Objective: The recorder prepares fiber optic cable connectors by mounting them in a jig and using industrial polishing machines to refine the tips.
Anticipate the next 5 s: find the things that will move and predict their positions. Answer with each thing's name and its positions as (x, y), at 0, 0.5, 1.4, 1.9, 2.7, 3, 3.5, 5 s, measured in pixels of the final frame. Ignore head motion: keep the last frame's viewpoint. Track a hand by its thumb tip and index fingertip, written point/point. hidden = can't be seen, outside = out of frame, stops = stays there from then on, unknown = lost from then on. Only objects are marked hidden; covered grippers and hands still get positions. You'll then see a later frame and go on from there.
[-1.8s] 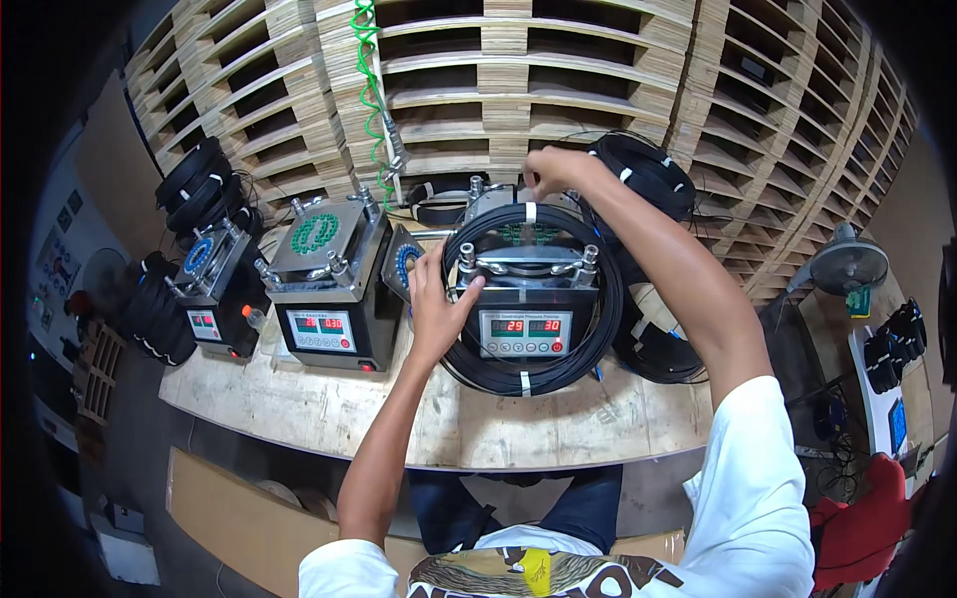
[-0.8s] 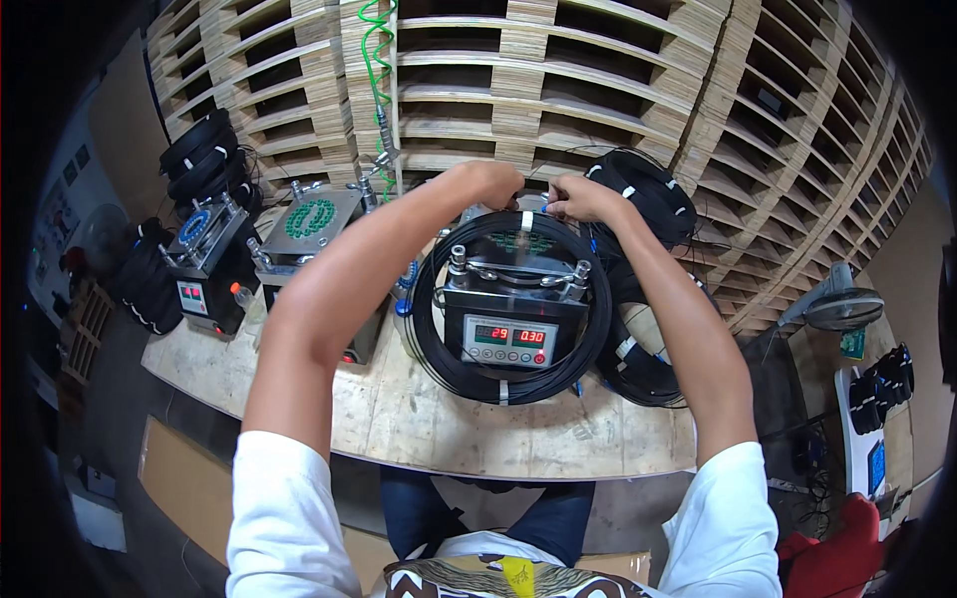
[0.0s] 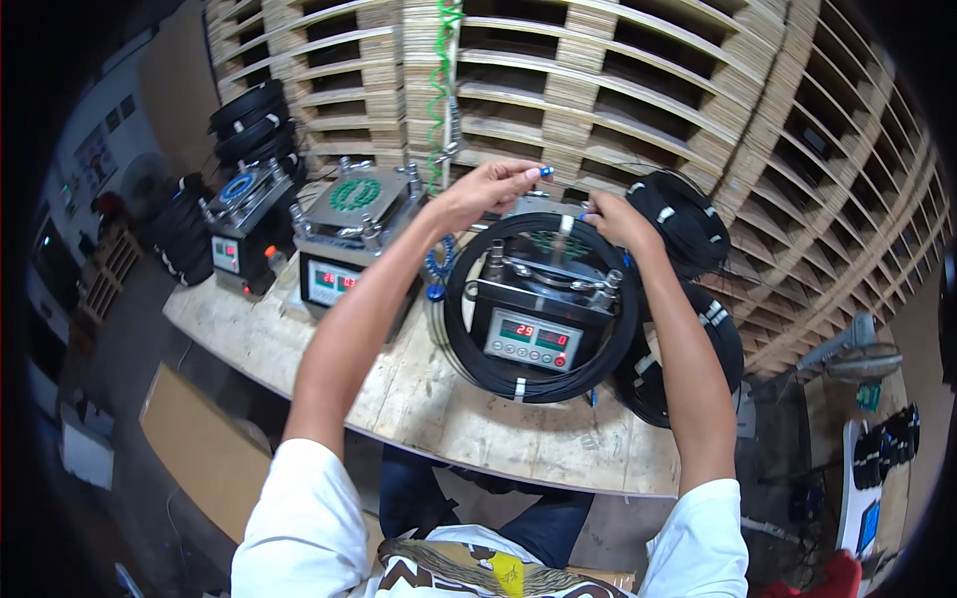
black fiber cable coil with blue connectors: (540, 306) (537, 303) (540, 305) (539, 308) (555, 266) (530, 365) (486, 470) (494, 454)
left hand: (542, 171)/(555, 180) (516, 181)/(535, 188) (500, 147)/(501, 143) (528, 243)/(535, 211) (554, 184)/(539, 166) (521, 277)/(524, 255) (485, 412)/(483, 405) (483, 391)/(475, 377)
right hand: (586, 217)/(595, 210) (610, 201)/(606, 199) (646, 166)/(647, 162) (585, 253)/(587, 219) (621, 209)/(618, 183) (601, 293)/(606, 270) (537, 426)/(542, 413) (552, 413)/(568, 409)

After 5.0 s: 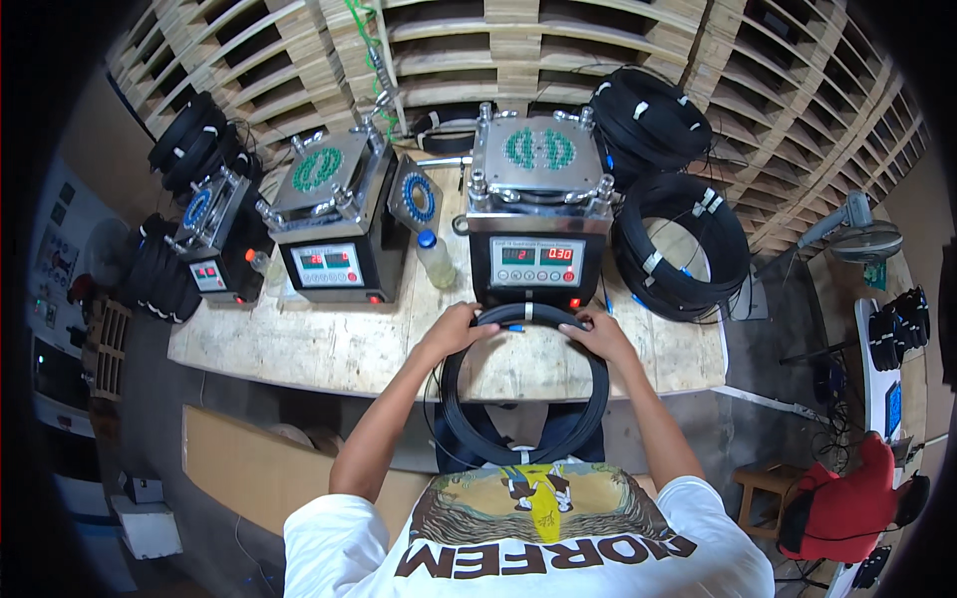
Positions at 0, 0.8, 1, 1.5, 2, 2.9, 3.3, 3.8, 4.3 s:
square metal jig plate with green slots: (538, 149) (537, 151) (532, 143) (510, 90) (481, 100) (487, 109) (487, 109) (487, 109) (481, 98)
metal spray gun with green hose: (386, 93) (386, 93) (386, 93) (386, 93) (386, 93) (393, 89) (390, 60) (459, 64) (573, 129)
left hand: (498, 324)/(487, 313) (493, 156)/(490, 144) (506, 152)/(504, 135) (488, 132)/(478, 140) (478, 142)/(474, 151) (402, 80)/(409, 68) (384, 35)/(397, 29) outside (472, 140)/(462, 128)
right hand: (571, 330)/(585, 322) (580, 137)/(587, 154) (581, 127)/(586, 140) (556, 40)/(550, 62) (523, 52)/(512, 65) (544, 52)/(538, 56) (523, 26)/(518, 25) (443, 62)/(410, 59) (554, 145)/(537, 138)

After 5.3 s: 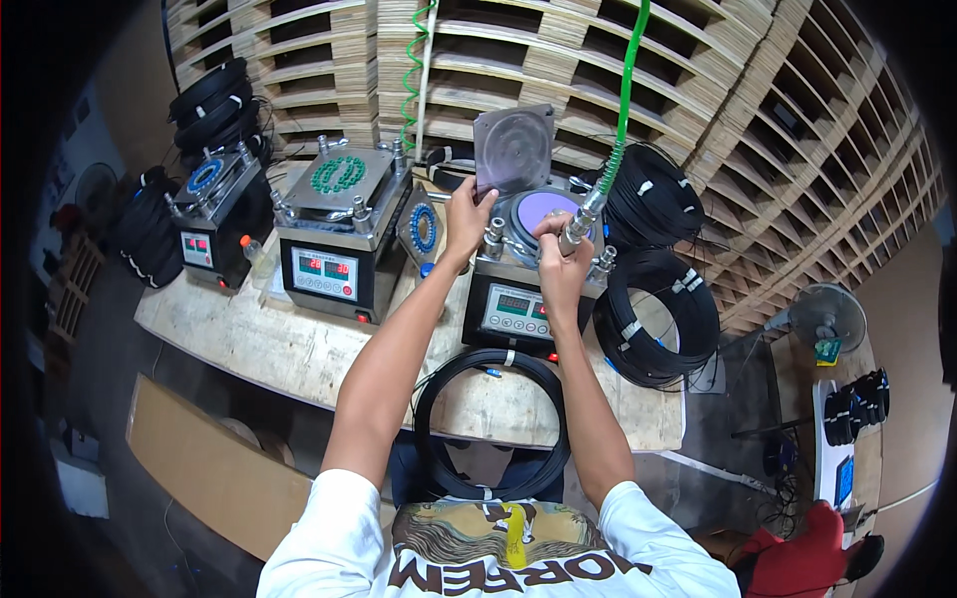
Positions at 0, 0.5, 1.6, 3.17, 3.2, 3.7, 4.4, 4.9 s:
metal spray gun with green hose: (579, 227) (587, 227) (535, 190) (673, 232) (676, 233) (645, 211) (675, 224) (615, 240)
round purple polishing pad: (546, 214) (546, 214) (546, 214) (560, 220) (562, 220) (565, 219) (566, 204) (534, 172)
left hand: (499, 188)/(492, 178) (500, 189)/(494, 180) (497, 192)/(493, 185) (559, 245)/(554, 204) (560, 246)/(559, 207) (560, 246)/(545, 209) (557, 234)/(583, 220) (523, 218)/(549, 162)
right hand: (550, 234)/(545, 233) (565, 225)/(561, 225) (526, 180)/(521, 182) (649, 230)/(640, 218) (649, 234)/(640, 222) (613, 216)/(613, 211) (649, 218)/(645, 206) (583, 237)/(583, 228)

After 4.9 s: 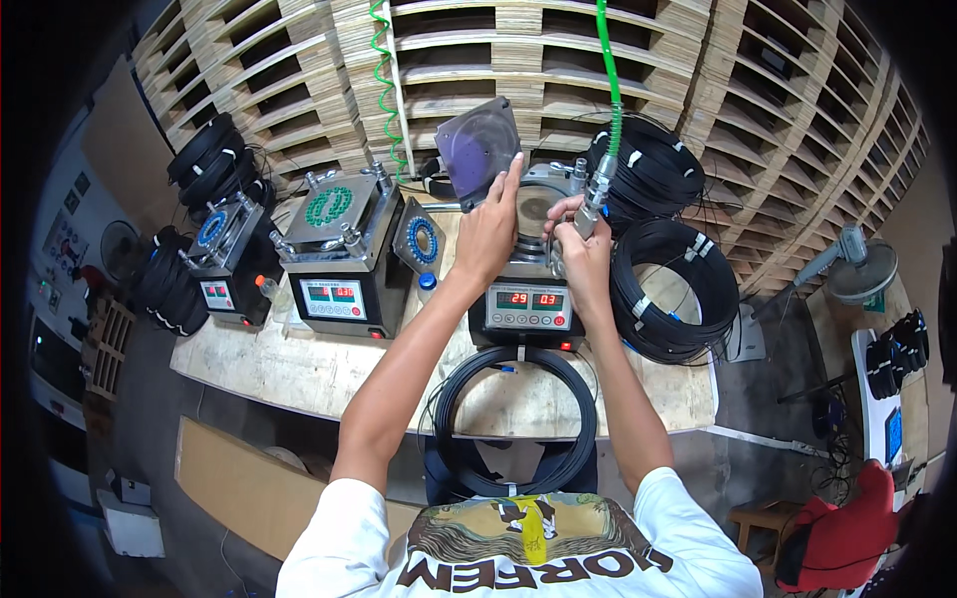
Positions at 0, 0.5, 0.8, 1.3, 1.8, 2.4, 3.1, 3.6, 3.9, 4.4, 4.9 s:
metal spray gun with green hose: (586, 218) (592, 188) (554, 187) (630, 140) (604, 143) (430, 129) (369, 131) (364, 152) stops
round purple polishing pad: (502, 167) (500, 168) (506, 178) (541, 211) stops
clear plastic bottle with blue cap: (429, 293) (429, 293) (429, 293) (429, 293) (429, 293) (429, 293) (429, 293) (429, 293) (431, 301) (465, 187) (577, 189)
left hand: (504, 214)/(515, 154) (506, 210)/(514, 152) (501, 204)/(490, 144) (537, 225)/(553, 207) (542, 193)/(546, 184) (461, 63)/(468, 59) (390, 89)/(384, 92) (442, 218)/(430, 184) (452, 300)/(429, 268) (482, 176)/(465, 151) (463, 163)/(434, 145)
right hand: (561, 222)/(559, 213) (586, 192)/(583, 188) (557, 182)/(555, 176) (619, 138)/(614, 123) (587, 136)/(578, 134) (521, 179)/(509, 173) (607, 198)/(594, 180) (606, 189)/(594, 173) (602, 189)/(592, 176) (514, 199)/(519, 154) (588, 211)/(589, 168)

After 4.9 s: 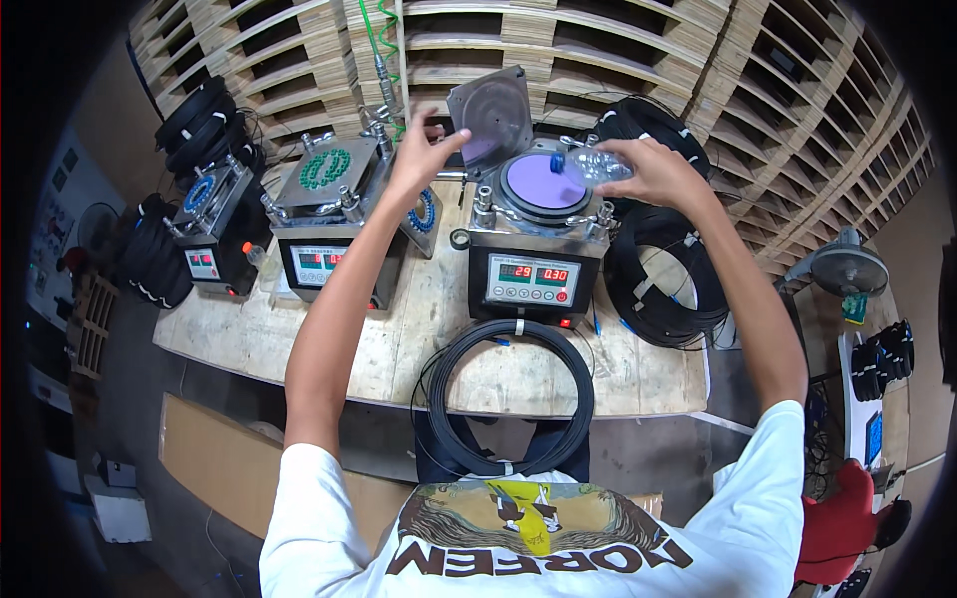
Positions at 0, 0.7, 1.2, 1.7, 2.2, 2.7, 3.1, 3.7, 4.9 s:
square metal jig plate with green slots: (490, 118) (494, 119) (494, 119) (488, 116) (475, 126) (475, 126) (475, 126) (531, 126) (541, 168)
clear plastic bottle with blue cap: (595, 166) (565, 150) (542, 159) (598, 163) (519, 165) (414, 276) (424, 283) stops
left hand: (473, 130)/(442, 111) (485, 148)/(482, 144) (485, 146)/(482, 143) (475, 143)/(465, 133) (541, 167)/(517, 125) (434, 269)/(405, 245) (462, 198)/(439, 175) (499, 159)/(485, 158) (501, 165)/(494, 150)
right hand: (602, 189)/(604, 145) (589, 159)/(581, 137) (574, 169)/(551, 144) (605, 183)/(603, 153) (541, 183)/(547, 136) (606, 164)/(594, 155) (613, 148)/(602, 138) (555, 83)/(561, 107) (582, 168)/(581, 165)

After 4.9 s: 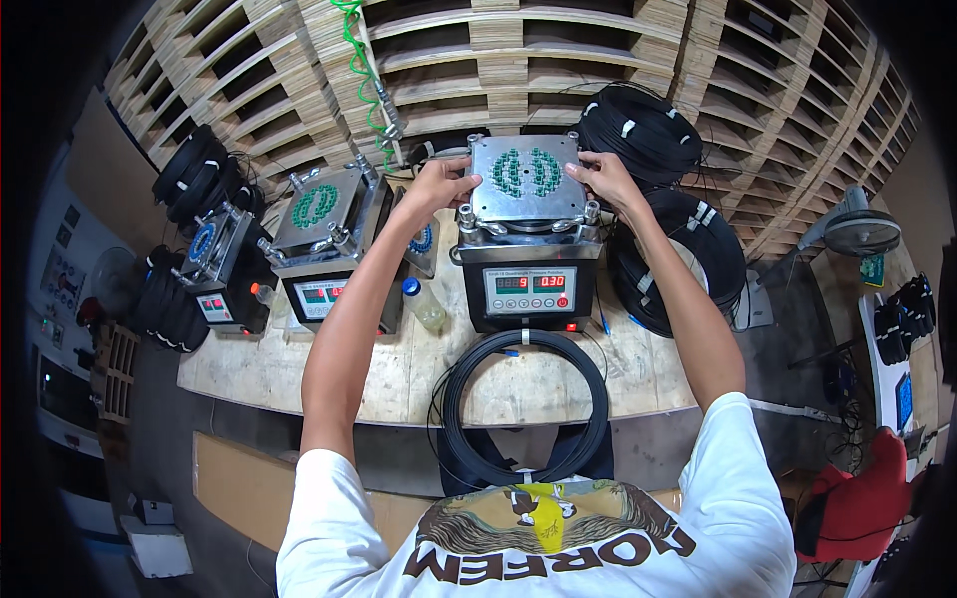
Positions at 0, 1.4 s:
left hand: (486, 178)/(480, 163) (488, 363)/(476, 355)
right hand: (569, 168)/(569, 165) (578, 366)/(589, 349)

